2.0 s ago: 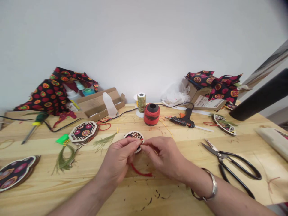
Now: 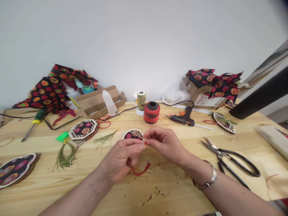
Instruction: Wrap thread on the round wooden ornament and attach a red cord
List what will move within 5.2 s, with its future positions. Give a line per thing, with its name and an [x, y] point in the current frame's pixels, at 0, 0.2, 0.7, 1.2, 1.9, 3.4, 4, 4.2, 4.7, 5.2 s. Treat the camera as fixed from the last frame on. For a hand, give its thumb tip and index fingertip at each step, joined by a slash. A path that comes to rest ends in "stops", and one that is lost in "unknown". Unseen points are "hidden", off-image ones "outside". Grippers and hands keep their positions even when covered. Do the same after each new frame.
red cord: [137, 174] [137, 174] [138, 173] [138, 174] [137, 173] [137, 170] [136, 165] stops
left hand: [146, 146]/[145, 147] [144, 144]/[144, 146] [145, 144]/[146, 145] [146, 146]/[147, 146] [146, 146]/[147, 145] [145, 143]/[148, 145] [139, 136]/[139, 140] [139, 137]/[139, 139] [141, 139]/[141, 141] [142, 138]/[141, 139]
right hand: [145, 142]/[144, 141] [145, 143]/[144, 141] [144, 142]/[144, 142] [145, 141]/[146, 144] [145, 141]/[145, 145] [146, 140]/[146, 144] [145, 143]/[146, 152] [146, 146]/[144, 153] [147, 148]/[144, 154] [146, 150]/[144, 152]

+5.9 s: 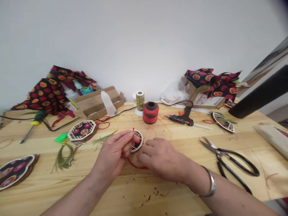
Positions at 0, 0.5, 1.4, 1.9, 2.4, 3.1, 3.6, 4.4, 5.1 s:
red cord: [134, 166] [131, 161] [126, 157] [128, 157] [129, 160] [128, 159] [129, 161] [130, 156] [130, 153]
black-handled scissors: [226, 158] [226, 158] [224, 160] [218, 159] [170, 168] [206, 154] [209, 151] [216, 142] [216, 142]
left hand: [134, 132]/[136, 137] [128, 129]/[128, 131] [125, 128]/[124, 137] [124, 134]/[122, 145] [125, 140]/[123, 145] [124, 136]/[121, 146] [135, 139]/[135, 141] [131, 136]/[132, 132] [131, 134]/[132, 133]
right hand: [140, 158]/[140, 161] [150, 146]/[149, 148] [226, 163]/[223, 155] [221, 168]/[220, 153] [170, 172]/[173, 162] [201, 155]/[210, 157] unknown

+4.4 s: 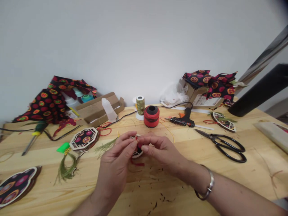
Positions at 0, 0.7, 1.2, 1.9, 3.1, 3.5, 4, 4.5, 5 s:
red cord: [135, 163] [134, 159] [142, 167] [134, 164] [135, 166] [136, 165] [136, 166] [136, 166] [140, 171]
left hand: [134, 142]/[135, 138] [134, 140]/[135, 139] [148, 152]/[149, 156] [140, 141]/[142, 145] [138, 139]/[139, 142] [136, 138]/[140, 138] [140, 142]/[139, 144] [139, 142]/[140, 145] [142, 147]/[141, 148]
right hand: [140, 148]/[133, 145] [136, 173]/[137, 176] [152, 186]/[155, 189] [144, 148]/[140, 154] [144, 158]/[140, 164] [146, 159]/[143, 164] [150, 185]/[151, 190] [151, 138]/[145, 139] [145, 158]/[141, 164]

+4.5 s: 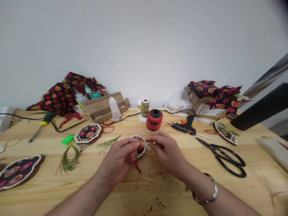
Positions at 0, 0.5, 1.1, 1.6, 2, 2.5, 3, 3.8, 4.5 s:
red cord: [137, 166] [140, 171] [140, 166] [141, 168] [141, 169] [141, 166] stops
right hand: [152, 141]/[147, 141] [146, 159]/[142, 164] [155, 140]/[151, 136] [149, 155]/[142, 159] [146, 158]/[142, 163] [146, 147]/[143, 147] [148, 148]/[148, 154] [148, 148]/[144, 147] [149, 149]/[146, 152]

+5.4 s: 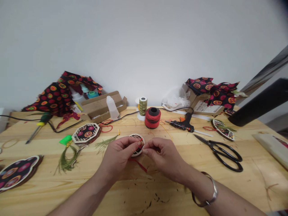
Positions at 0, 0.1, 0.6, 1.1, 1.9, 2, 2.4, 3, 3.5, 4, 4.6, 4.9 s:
red cord: [140, 164] [140, 165] [140, 165] [140, 165] [141, 167] [141, 167] [140, 166] [138, 146] [136, 161] [139, 164] stops
left hand: [142, 143]/[143, 145] [143, 143]/[143, 144] [142, 147]/[145, 147] [143, 149]/[150, 145] [139, 152]/[148, 150] [138, 152]/[148, 150] [142, 148]/[148, 151] [140, 141]/[140, 144] [140, 139]/[140, 141] [140, 139]/[139, 142] [143, 144]/[145, 147] [143, 145]/[146, 148]
right hand: [145, 150]/[142, 155] [145, 150]/[142, 154] [145, 149]/[142, 151] [146, 150]/[139, 149] [146, 152]/[143, 153] [146, 152]/[144, 154] [146, 151]/[142, 154] [143, 173]/[137, 178] [141, 183]/[135, 195] [139, 209]/[146, 214] [143, 145]/[141, 140] [143, 143]/[143, 141]

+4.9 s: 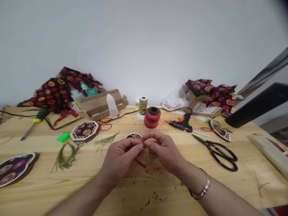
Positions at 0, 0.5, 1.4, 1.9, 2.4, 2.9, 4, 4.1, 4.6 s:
right hand: [144, 142]/[143, 140] [144, 143]/[146, 144] [145, 143]/[146, 146] [144, 143]/[144, 146] [142, 143]/[143, 147] [142, 148]/[135, 151] [144, 157]/[138, 163] [142, 161]/[137, 167] [145, 142]/[144, 142]

